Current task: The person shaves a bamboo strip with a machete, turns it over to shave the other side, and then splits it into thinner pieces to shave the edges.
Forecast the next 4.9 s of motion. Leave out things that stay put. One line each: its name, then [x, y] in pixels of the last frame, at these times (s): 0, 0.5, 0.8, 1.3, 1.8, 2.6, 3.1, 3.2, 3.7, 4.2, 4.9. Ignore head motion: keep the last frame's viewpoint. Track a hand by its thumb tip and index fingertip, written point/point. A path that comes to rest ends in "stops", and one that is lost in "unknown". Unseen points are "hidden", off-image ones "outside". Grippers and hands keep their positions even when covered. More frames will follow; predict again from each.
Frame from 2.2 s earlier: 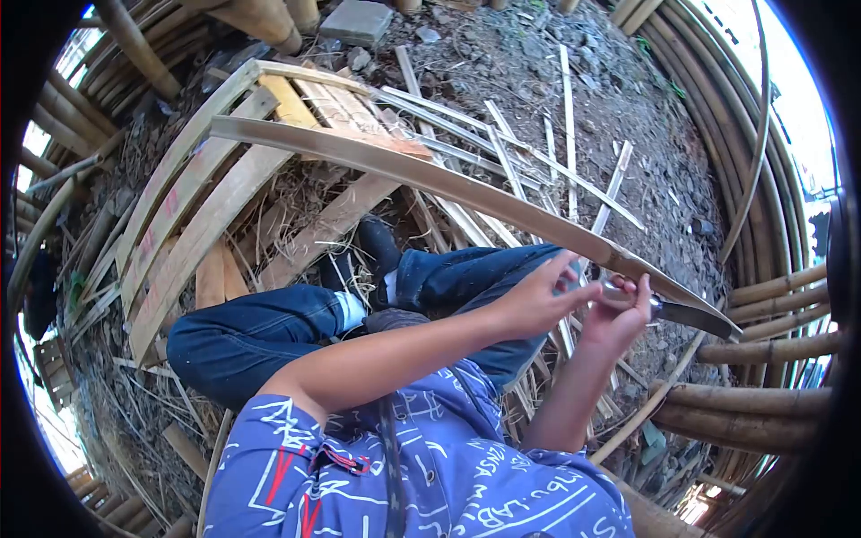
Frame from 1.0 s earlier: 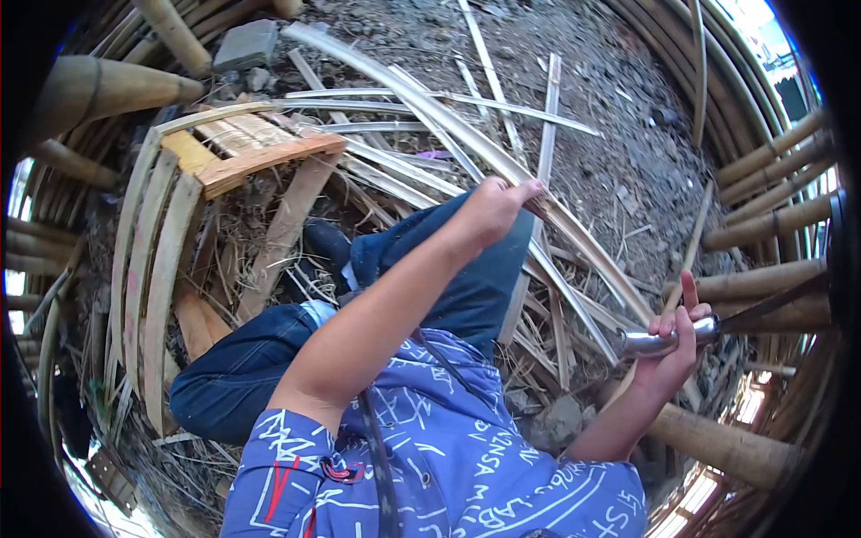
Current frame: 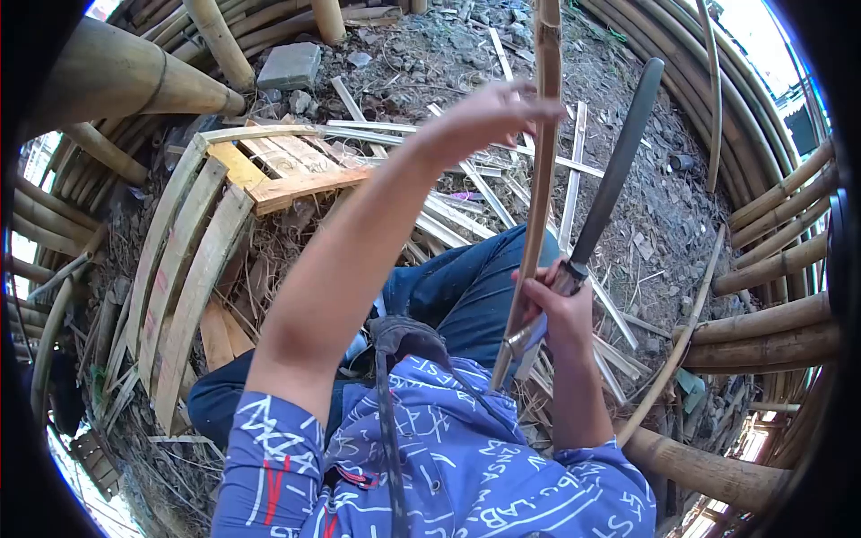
machete with dark blade and metal handle: [603, 202] [656, 214] [650, 201] [571, 199] [592, 195] [552, 183] [517, 185] [538, 176] [540, 177] [516, 192] [516, 194]
long bamboo strip with a node: [543, 161] [474, 70] [413, 290] [423, 291] [460, 284] [469, 264] [468, 270] [464, 269] [460, 271] stops
left hand: [565, 107]/[551, 103] [417, 103]/[408, 145] [316, 348]/[301, 363] [343, 362]/[320, 366] [373, 350]/[352, 356] [383, 334]/[362, 354] stops
right hand: [524, 281]/[544, 278] [572, 269]/[585, 272] [576, 278]/[586, 284] [565, 280]/[574, 289] [580, 260]/[585, 268] [559, 263]/[565, 255] [556, 278]/[561, 258] [556, 273]/[561, 254] [562, 269]/[561, 254] [549, 272]/[548, 264] [540, 262]/[539, 244]

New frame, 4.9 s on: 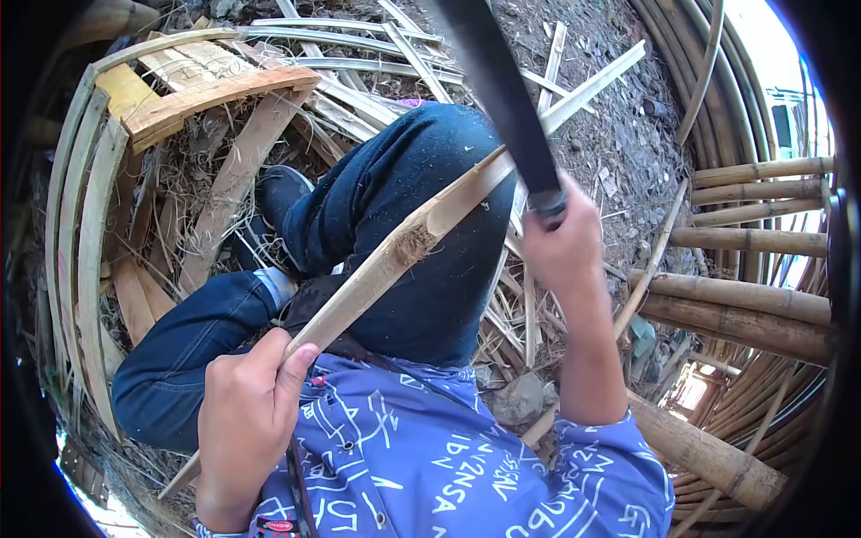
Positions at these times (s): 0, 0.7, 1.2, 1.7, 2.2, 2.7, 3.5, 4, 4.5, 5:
machete with dark blade and metal handle: [511, 108] [534, 109] [512, 121] [509, 142] [501, 148] [479, 160] [457, 181] [459, 191] [458, 198] [503, 181]
long bamboo strip with a node: [428, 226] [423, 231] [424, 226] [424, 229] [419, 234] [415, 243] [393, 237] [386, 239] [378, 230] [387, 236]
left hand: [311, 337]/[284, 370] [308, 342]/[283, 374] [309, 341]/[285, 371] [311, 342]/[283, 374] [305, 349]/[283, 378] [305, 352]/[281, 378] [296, 345]/[275, 370] [293, 341]/[269, 367] [286, 337]/[262, 362] [294, 340]/[269, 362]
right hand: [537, 206]/[536, 180] [553, 215]/[550, 189] [532, 219]/[530, 199] [517, 240]/[515, 217] [501, 253]/[498, 224] [480, 275]/[477, 239] [469, 290]/[470, 274] [483, 301]/[474, 267] [490, 313]/[479, 277] [502, 296]/[496, 266]

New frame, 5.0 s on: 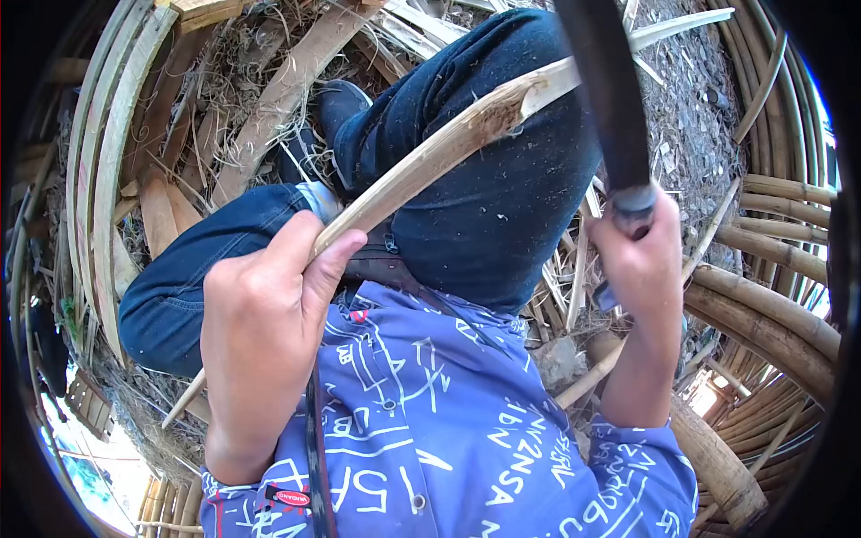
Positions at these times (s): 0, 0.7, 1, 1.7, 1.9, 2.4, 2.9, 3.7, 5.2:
machete with dark blade and metal handle: [612, 97] [555, 99] [551, 97] [551, 96] [543, 99] [548, 105] [519, 99] [496, 73] outside
long bamboo strip with a node: [500, 112] [500, 122] [499, 120] [493, 126] [491, 122] [471, 102] [423, 86] [399, 63] outside
left hand: [355, 229]/[313, 260] [358, 233]/[318, 260] [360, 236]/[325, 263] [359, 234]/[320, 260] [357, 229]/[317, 256] [333, 223]/[294, 255] [288, 220]/[255, 262] [268, 216]/[234, 259] [272, 153]/[237, 202]
right hand: [599, 223]/[593, 189] [548, 242]/[555, 208] [546, 245]/[553, 207] [575, 228]/[561, 190] [560, 237]/[549, 192] [569, 237]/[561, 197] [563, 243]/[558, 196] [539, 243]/[532, 209] outside

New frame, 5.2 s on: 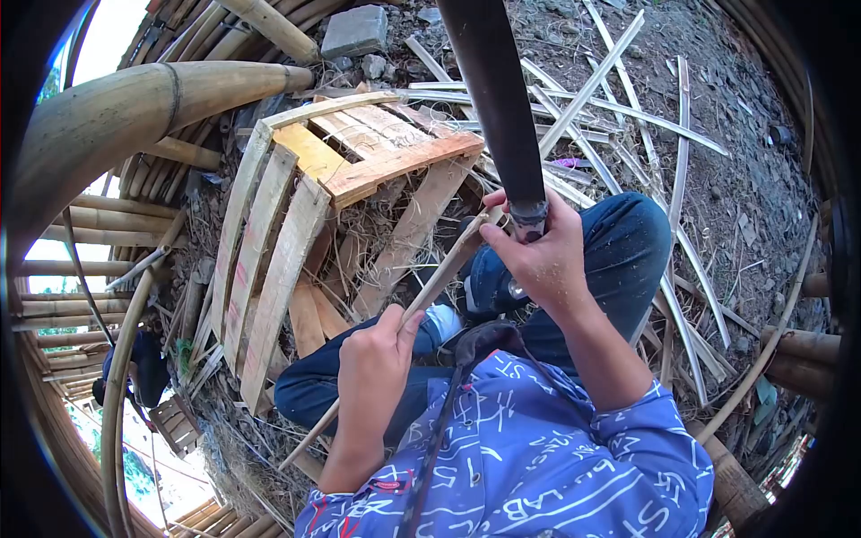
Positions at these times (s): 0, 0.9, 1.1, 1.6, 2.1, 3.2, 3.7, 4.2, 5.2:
machete with dark blade and metal handle: [502, 101] [593, 92] [534, 106] [661, 165] [645, 179] [619, 221] [619, 229] [613, 244] [593, 230]
long bamboo strip with a node: [484, 222] [461, 204] [447, 186] [586, 256] [586, 264] [579, 266] [573, 270] [570, 274] [525, 276]
left hand: [420, 312]/[398, 333] [410, 296]/[402, 323] [400, 294]/[401, 332] [512, 332]/[488, 345] [516, 343]/[478, 342] [513, 349]/[479, 346] [513, 351]/[478, 351] [509, 356]/[474, 355] [438, 379]/[404, 383]
right hand: [489, 223]/[497, 200] [526, 203]/[529, 173] [545, 243]/[544, 217] [674, 292]/[682, 281] [670, 299]/[676, 280] [642, 316]/[647, 295] [641, 319]/[646, 296] [631, 322]/[635, 302] [625, 349]/[629, 326]

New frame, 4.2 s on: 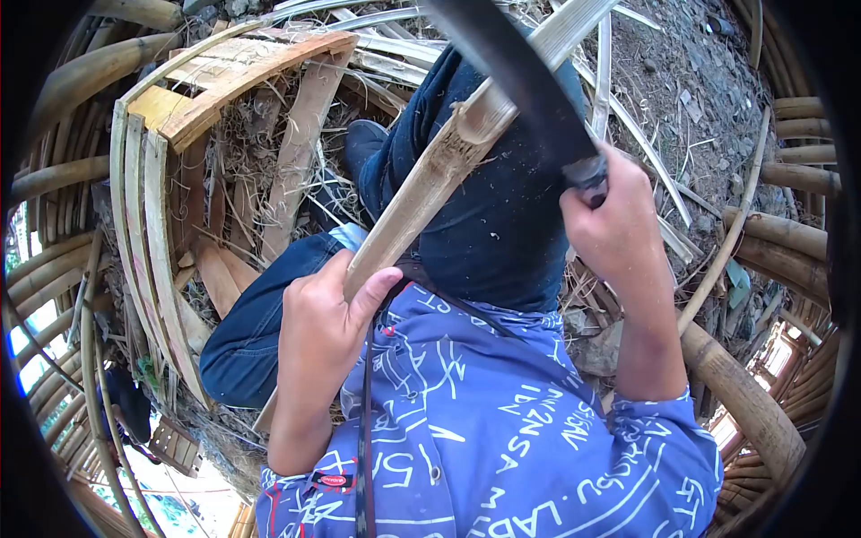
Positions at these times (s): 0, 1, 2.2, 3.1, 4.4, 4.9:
machete with dark blade and metal handle: [525, 83] [488, 66] [578, 7] outside outside outside
long bamboo strip with a node: [468, 132] [409, 161] [416, 162] [422, 147] [452, 119] [435, 128]
left hand: [402, 265]/[363, 273] [334, 315]/[303, 329] [305, 376]/[276, 379] [292, 375]/[268, 381] stops
right hand: [577, 186]/[576, 160] [576, 225]/[576, 193] [621, 121]/[626, 99] [646, 58]/[642, 51] [678, 13]/[682, 22] [666, 23]/[670, 27]

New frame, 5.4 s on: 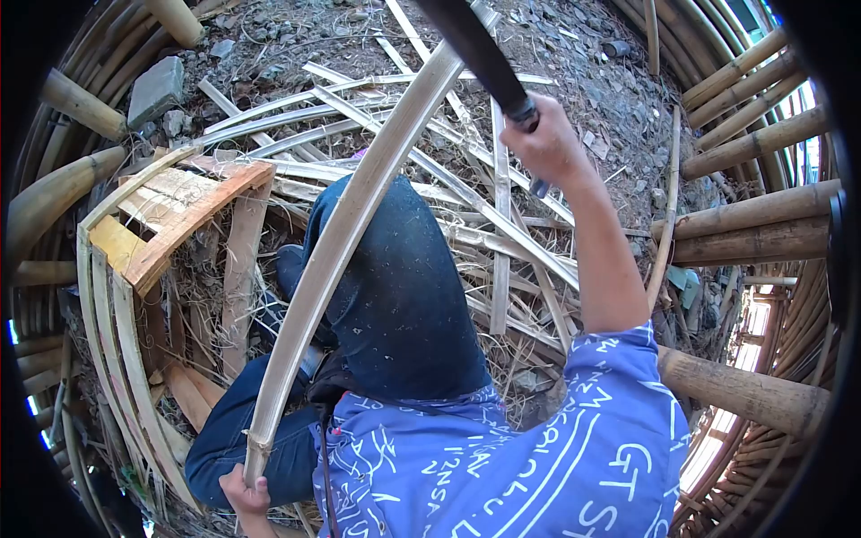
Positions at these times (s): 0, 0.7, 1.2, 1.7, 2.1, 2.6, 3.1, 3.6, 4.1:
machete with dark blade and metal handle: [478, 51] [352, 97] [343, 89] outside [377, 29] [205, 39] [153, 125] [142, 169] [158, 154]
long bamboo strip with a node: [339, 235] [313, 239] [306, 289] [250, 118] [270, 255] stops
pale flat bamboo strip: hidden hidden hidden [228, 533] [228, 533] [228, 533] outside outside outside
left hand: [263, 473]/[249, 481] [263, 471]/[248, 474] [235, 456]/[215, 462] [337, 64]/[316, 51] [192, 510]/[194, 516] [292, 442]/[301, 442] [292, 500]/[291, 495] outside outside
right hand: [512, 123]/[516, 124] [467, 146]/[464, 135] [443, 176]/[445, 143] [497, 146]/[486, 125] [400, 176]/[393, 159] [306, 201]/[304, 189] [294, 249]/[296, 241] [294, 307]/[286, 262] [323, 302]/[309, 266]

